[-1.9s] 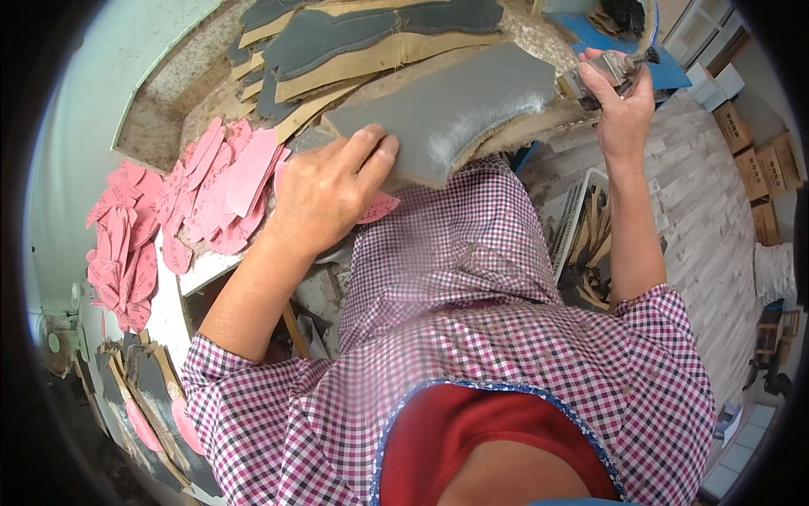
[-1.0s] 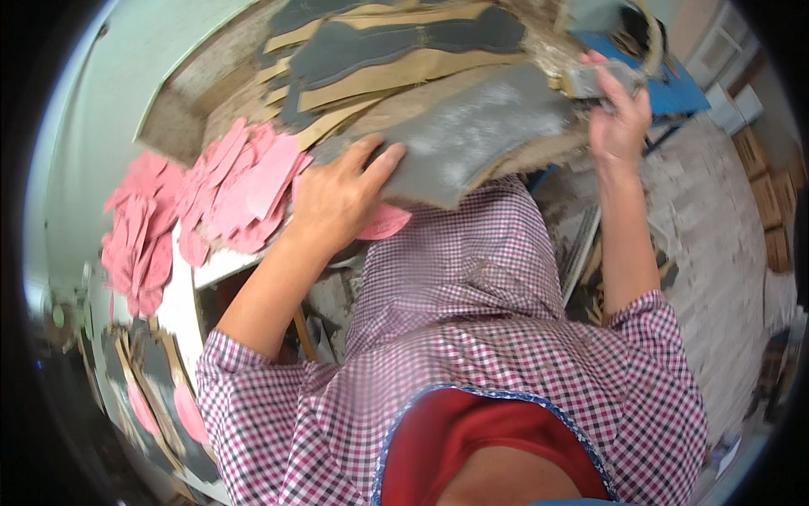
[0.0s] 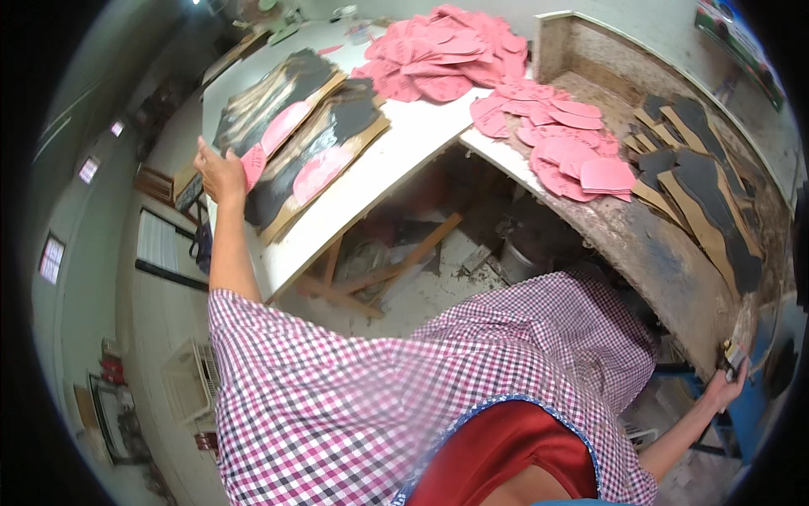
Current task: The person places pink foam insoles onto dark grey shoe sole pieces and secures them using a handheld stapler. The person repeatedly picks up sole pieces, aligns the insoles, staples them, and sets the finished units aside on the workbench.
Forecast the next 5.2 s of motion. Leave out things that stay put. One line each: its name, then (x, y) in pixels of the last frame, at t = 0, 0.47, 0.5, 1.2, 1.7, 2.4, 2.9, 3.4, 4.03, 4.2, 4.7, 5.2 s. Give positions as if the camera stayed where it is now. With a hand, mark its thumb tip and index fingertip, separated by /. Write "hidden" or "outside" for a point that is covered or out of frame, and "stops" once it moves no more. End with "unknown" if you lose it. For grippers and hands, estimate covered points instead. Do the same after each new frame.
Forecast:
metal glue spray gun with hose: (732, 358) (722, 354) (720, 355) (721, 356) (724, 351) (724, 352) (731, 412) (752, 376) (745, 328) (738, 325) (743, 324) (738, 362)
grey and tan shoe piece with pink insert: (268, 116) (310, 100) stops
stack of grey and tan shoe pieces: (708, 215) (708, 215) (708, 215) (713, 218) (700, 209) (694, 216) (684, 277) (667, 272) stops
grey and tan shoe piece: hidden hidden hidden hidden (699, 204) (694, 209) (690, 269) (691, 263) stops
pink half-round insert: hidden hidden hidden hidden hidden hidden hidden hidden hidden (563, 139) (692, 208) (691, 278)
left hand: (231, 148)/(203, 140) (560, 129)/(565, 120) (569, 132)/(575, 124) (695, 219)/(711, 198) (685, 204)/(688, 163) (682, 199)/(693, 165) (690, 259)/(692, 235) (616, 168)/(627, 154) (549, 144)/(577, 143) (560, 128)/(575, 124) (688, 191)/(683, 182) (698, 273)/(699, 267)
right hand: (745, 358)/(744, 343) (732, 358)/(734, 345) (732, 357)/(733, 344) (732, 356)/(737, 350) (735, 351)/(739, 345) (736, 352)/(740, 344) (733, 427)/(744, 406) (760, 391)/(772, 369) (741, 317)/(760, 322) (731, 315)/(752, 318) (745, 324)/(765, 324) (746, 365)/(757, 362)

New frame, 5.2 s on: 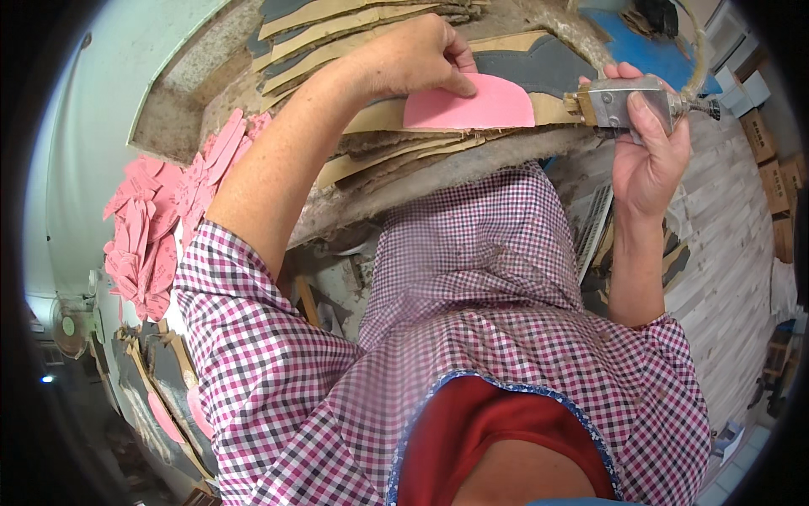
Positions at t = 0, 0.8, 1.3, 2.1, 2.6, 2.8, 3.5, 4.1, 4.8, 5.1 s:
metal glue spray gun with hose: (626, 104) (618, 90) (490, 63) (621, 65) (522, 26) (462, 18) (512, 60) (625, 73) (550, 100) (584, 56)
grey and tan shoe piece: (474, 73) (474, 73) (438, 86) (467, 89) (456, 91) (448, 95) (453, 97) (452, 69) (452, 82) (447, 90)
pink half-round insert: (470, 104) (475, 107) (466, 111) (476, 117) (486, 118) (475, 120) (479, 121) (480, 101) hidden hidden
left hand: (471, 91)/(466, 84) (459, 93)/(424, 30) (359, 84)/(338, 79) (356, 96)/(362, 74) (360, 107)/(362, 80) (363, 108)/(364, 79) (357, 113)/(358, 85) (348, 72)/(344, 39) (382, 169)/(404, 150) (386, 176)/(401, 161)
right hand: (640, 97)/(649, 75) (624, 84)/(641, 63) (470, 74)/(503, 29) (613, 62)/(634, 43) (504, 25)/outside (434, 29)/outside (491, 62)/(528, 27) (638, 69)/(660, 43) (551, 106)/(578, 57) (570, 50)/(592, 26)

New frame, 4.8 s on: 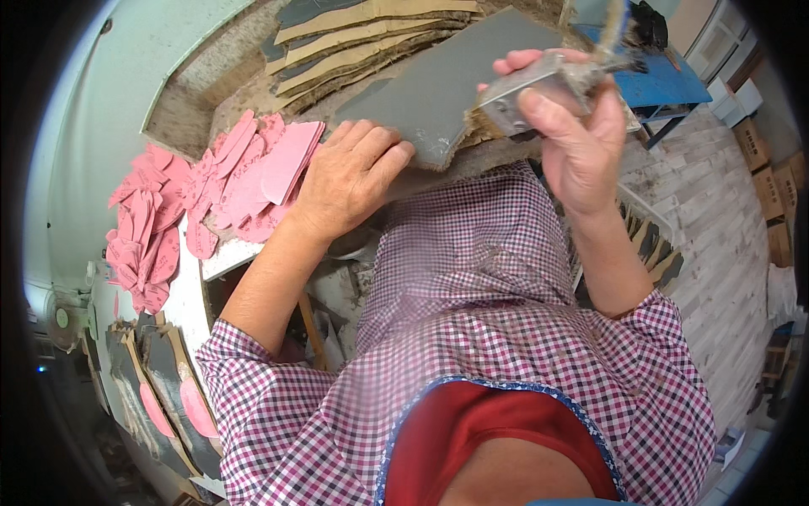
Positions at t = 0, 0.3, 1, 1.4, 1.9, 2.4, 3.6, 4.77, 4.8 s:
metal glue spray gun with hose: (533, 94) (567, 58) (492, 33) (580, 55) (581, 82) (594, 85) (589, 79) (615, 105) (613, 104)
grey and tan shoe piece: (449, 86) (444, 93) (439, 101) (447, 90) (180, 158) (155, 388) (159, 365) stops
pink half-round insert: hidden hidden hidden hidden (194, 157) (172, 395) (175, 379) stops
pink printed half-round insert: hidden hidden hidden hidden hidden hidden (209, 136) (501, 106) (499, 106)
left hand: (384, 164)/(404, 146) (387, 171)/(401, 156) (393, 188)/(413, 165) (374, 158)/(385, 129) (162, 231)/(147, 217) (179, 439)/(161, 442) (197, 144)/(187, 133) (500, 90)/(497, 84) (498, 91)/(496, 85)
right hand: (534, 98)/(557, 56) (554, 52)/(574, 31) (480, 38)/(499, 3) (583, 45)/(597, 32) (606, 72)/(583, 57) (615, 73)/(595, 59) (594, 77)/(611, 51) (635, 99)/(623, 87) (634, 99)/(622, 87)

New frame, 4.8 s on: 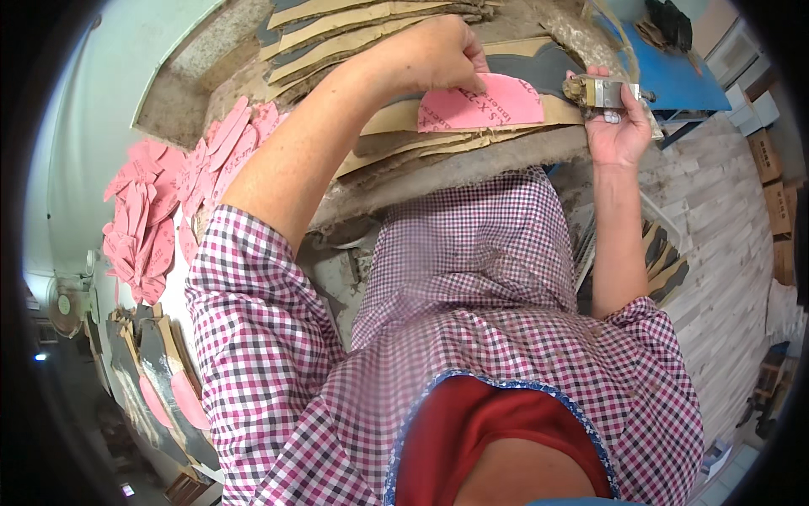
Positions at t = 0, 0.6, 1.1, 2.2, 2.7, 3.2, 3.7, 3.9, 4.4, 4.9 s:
metal glue spray gun with hose: (603, 92) (615, 100) (506, 75) (571, 30) (480, 12) (523, 53) (635, 80) (670, 91) (555, 98) (644, 72)
grey and tan shoe piece: (487, 73) (487, 73) (441, 86) (465, 89) (461, 89) (462, 91) (461, 49) outside (456, 96) (478, 94)
pink printed half-round insert: (480, 104) (486, 110) (463, 109) (489, 109) (480, 111) (483, 112) (480, 85) outside hidden hidden
left hand: (479, 88)/(476, 81) (469, 93)/(439, 48) (364, 89)/(340, 85) (371, 93)/(368, 74) (375, 98)/(367, 81) (368, 109)/(365, 82) (355, 52)/(354, 25) outside (386, 160)/(409, 144) (397, 169)/(405, 160)
right hand: (625, 87)/(611, 74) (634, 92)/(628, 72) (496, 79)/(524, 41) (551, 23)/(575, 7) (464, 15)/outside (500, 50)/(532, 25) (644, 73)/(664, 53) (687, 87)/(697, 65) (555, 102)/(586, 60) (622, 57)/(646, 49)

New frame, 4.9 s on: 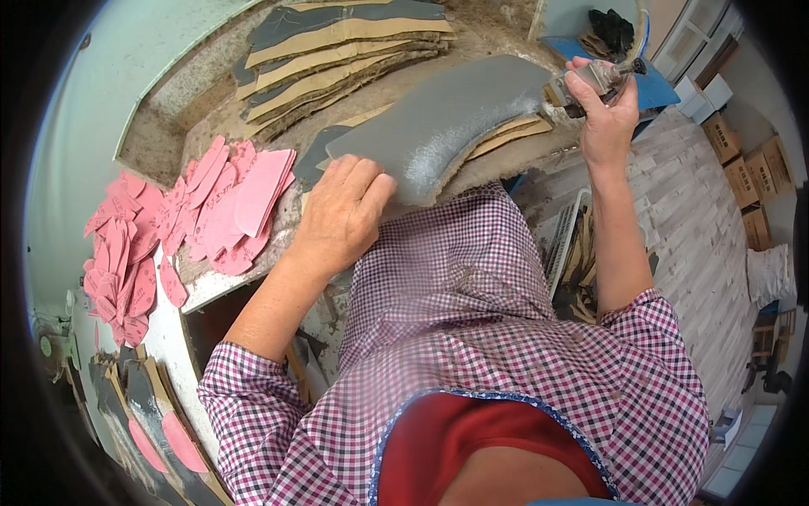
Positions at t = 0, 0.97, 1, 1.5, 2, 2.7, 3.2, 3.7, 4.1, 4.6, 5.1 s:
metal glue spray gun with hose: (592, 85) (542, 87) (538, 89) (535, 100) (538, 93) (541, 105) (513, 94) (529, 98) (540, 107) (534, 106) (555, 101)
grey and tan shoe piece: (442, 124) (419, 96) (414, 89) (178, 203) (167, 423) (160, 436) stops
pink printed half-round insert: hidden hidden hidden (199, 203) (182, 423) (179, 445) stops
pink printed half-round insert: hidden hidden hidden hidden hidden (195, 153) (226, 115) (399, 108) (446, 134) stops
left hand: (374, 199)/(382, 190) (351, 150)/(350, 129) (347, 138)/(344, 122) (150, 275)/(134, 253) (165, 485)/(159, 495) (217, 173)/(207, 176) (212, 130)/(213, 128) (374, 112)/(362, 117) (432, 128)/(419, 127) (421, 137)/(409, 136) (421, 132)/(396, 79)
right hand: (570, 75)/(592, 64) (559, 77)/(554, 58) (554, 77)/(545, 57) (553, 84)/(532, 76) (550, 77)/(528, 70) (560, 87)/(537, 77) (502, 98)/(529, 62) (538, 88)/(539, 71) (557, 93)/(541, 86) (552, 90)/(536, 83) (566, 91)/(566, 75)

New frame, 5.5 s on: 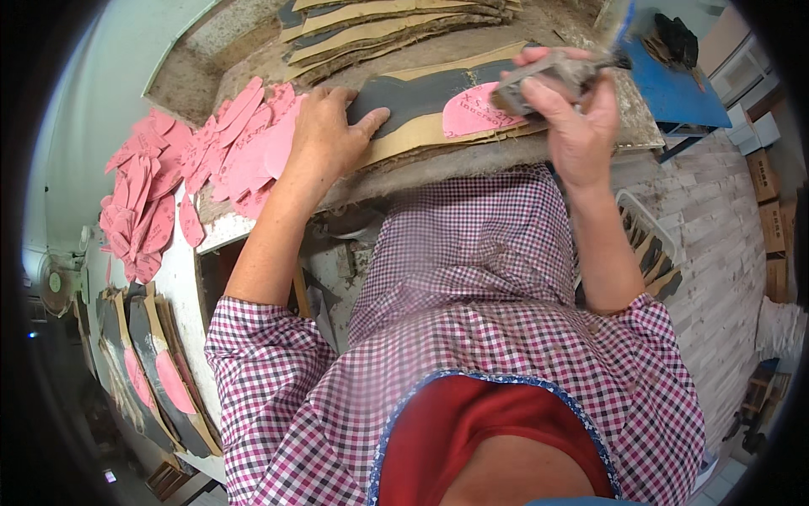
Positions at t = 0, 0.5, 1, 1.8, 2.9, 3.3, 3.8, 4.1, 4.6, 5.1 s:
metal glue spray gun with hose: (544, 82) (608, 86) (574, 22) (564, 37) (654, 87) (570, 104) (638, 89) (521, 64) (625, 61) (581, 80)
grey and tan shoe piece: (449, 96) (465, 99) (466, 94) (470, 98) (495, 1) (474, 104) (488, 101) (467, 116) (489, 104) (425, 44)
pink printed half-round insert: (483, 111) (497, 111) (498, 112) (499, 111) (531, 6) hidden hidden hidden hidden (453, 45)
left hand: (377, 111)/(345, 89) (366, 98)/(360, 79) (377, 123)/(366, 94) (380, 124)/(367, 94) (395, 11)/outside (399, 153)/(423, 139) (408, 155)/(419, 145) (402, 159)/(419, 150) (402, 155)/(422, 132) (362, 82)/(358, 64)
right hand: (533, 83)/(555, 54) (595, 80)/(615, 62) (549, 22)/(572, 6) (542, 32)/(569, 15) (672, 85)/(681, 62) (574, 105)/(596, 70) (620, 75)/(640, 68) (514, 61)/(537, 36) (621, 51)/(638, 42) (603, 75)/(584, 57)

